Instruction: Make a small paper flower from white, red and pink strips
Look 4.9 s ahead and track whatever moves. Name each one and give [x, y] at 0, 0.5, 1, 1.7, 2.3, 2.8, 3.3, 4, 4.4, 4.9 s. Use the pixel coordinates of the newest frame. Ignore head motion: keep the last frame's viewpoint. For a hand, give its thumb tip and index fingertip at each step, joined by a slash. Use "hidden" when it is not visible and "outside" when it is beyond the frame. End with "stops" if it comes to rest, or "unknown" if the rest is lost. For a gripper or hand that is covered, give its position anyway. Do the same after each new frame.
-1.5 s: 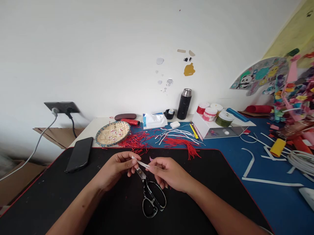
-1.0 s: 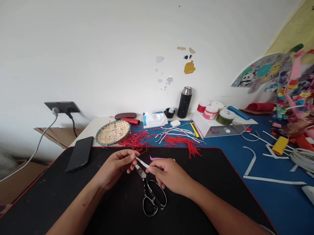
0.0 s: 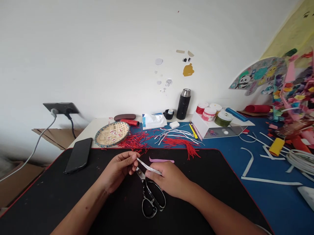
white paper strips: [149, 168] [148, 168] [147, 167] [147, 167] [147, 168] [147, 169] [147, 170] [146, 170] [154, 175] [159, 181]
left hand: [138, 157]/[139, 157] [139, 156]/[139, 158] [137, 157]/[137, 157] [141, 161]/[142, 162] [143, 164]/[143, 164] [148, 167]/[147, 171] [145, 166]/[146, 167] [146, 166]/[147, 166] [143, 170]/[148, 167] [140, 170]/[148, 167]
right hand: [146, 172]/[153, 181] [146, 173]/[151, 182] [146, 172]/[147, 182] [147, 169]/[144, 179] [147, 169]/[144, 179] [147, 169]/[148, 179] [146, 169]/[147, 181] [146, 168]/[146, 183] [148, 166]/[147, 182] [148, 165]/[149, 181]

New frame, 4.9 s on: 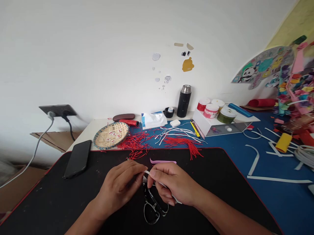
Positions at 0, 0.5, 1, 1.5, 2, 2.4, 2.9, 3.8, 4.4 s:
white paper strips: [161, 185] [149, 169] [148, 170] [147, 173] [149, 171] [149, 171] [149, 172] [147, 169] [147, 167]
left hand: [141, 174]/[149, 170] [147, 170]/[146, 170] [143, 166]/[145, 169] [147, 171]/[143, 176] [144, 165]/[139, 172] [148, 167]/[148, 173] [148, 168]/[147, 168] [144, 164]/[143, 164] [146, 168]/[149, 160]
right hand: [148, 169]/[150, 186] [149, 166]/[151, 183] [149, 170]/[149, 183] [152, 173]/[150, 184] [153, 173]/[152, 182] [153, 172]/[150, 181] [150, 172]/[151, 182] [149, 170]/[147, 177] [149, 169]/[153, 179]

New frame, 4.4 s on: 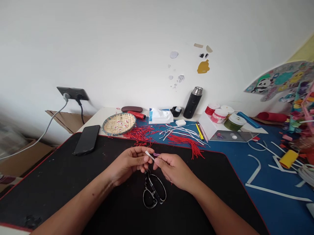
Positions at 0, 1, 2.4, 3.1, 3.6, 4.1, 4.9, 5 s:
white paper strips: [152, 157] [151, 159] [144, 152] [147, 154] [146, 154] [146, 153] [154, 165] [154, 165]
left hand: [151, 157]/[154, 151] [150, 154]/[151, 156] [144, 148]/[145, 148] [153, 159]/[156, 157] [150, 155]/[153, 155] [150, 155]/[153, 157] [160, 175]/[156, 181] [159, 175]/[157, 181]

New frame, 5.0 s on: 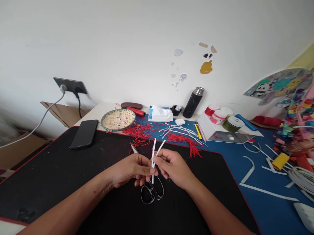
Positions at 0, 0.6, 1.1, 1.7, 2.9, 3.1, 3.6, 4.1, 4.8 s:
left hand: [158, 172]/[156, 178] [156, 164]/[153, 168] [156, 163]/[153, 168] [156, 162]/[154, 166] [157, 160]/[153, 166] [156, 159]/[153, 164] [156, 161]/[153, 165] [157, 162]/[155, 168] [156, 159]/[157, 158]
right hand: [151, 157]/[153, 164] [153, 153]/[154, 159] [154, 155]/[156, 158] [154, 155]/[156, 157] [154, 154]/[154, 161] [153, 156]/[154, 159] [152, 158]/[154, 157] [152, 158]/[151, 159] [154, 153]/[152, 155]

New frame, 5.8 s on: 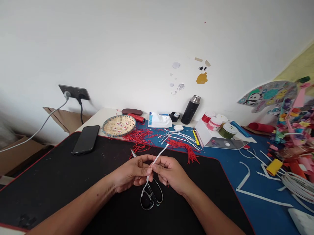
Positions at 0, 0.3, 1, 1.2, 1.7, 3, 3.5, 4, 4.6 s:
left hand: [155, 169]/[159, 162] [153, 167]/[158, 159] [158, 167]/[152, 160] [157, 166]/[153, 160] [157, 167]/[153, 163] [156, 169]/[154, 165] [158, 164]/[152, 162] [153, 162]/[150, 160] [153, 162]/[150, 162]
right hand: [150, 164]/[152, 170] [152, 161]/[152, 167] [151, 161]/[152, 168] [152, 159]/[152, 167] [152, 160]/[152, 168] [154, 162]/[151, 162] [154, 160]/[149, 159] [151, 161]/[151, 162] [150, 163]/[152, 163]

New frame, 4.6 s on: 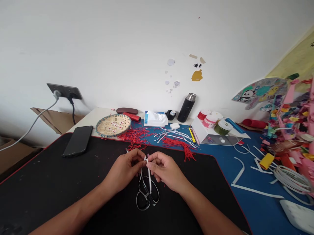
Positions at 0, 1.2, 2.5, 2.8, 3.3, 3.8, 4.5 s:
white paper strips: [149, 172] [145, 173] [145, 174] [143, 175] [143, 172] [140, 176] [143, 164]
left hand: [148, 162]/[146, 162] [152, 166]/[149, 170] [149, 167]/[148, 173] [150, 167]/[148, 174] [152, 165]/[150, 172] [152, 168]/[148, 170] [149, 164]/[151, 167]

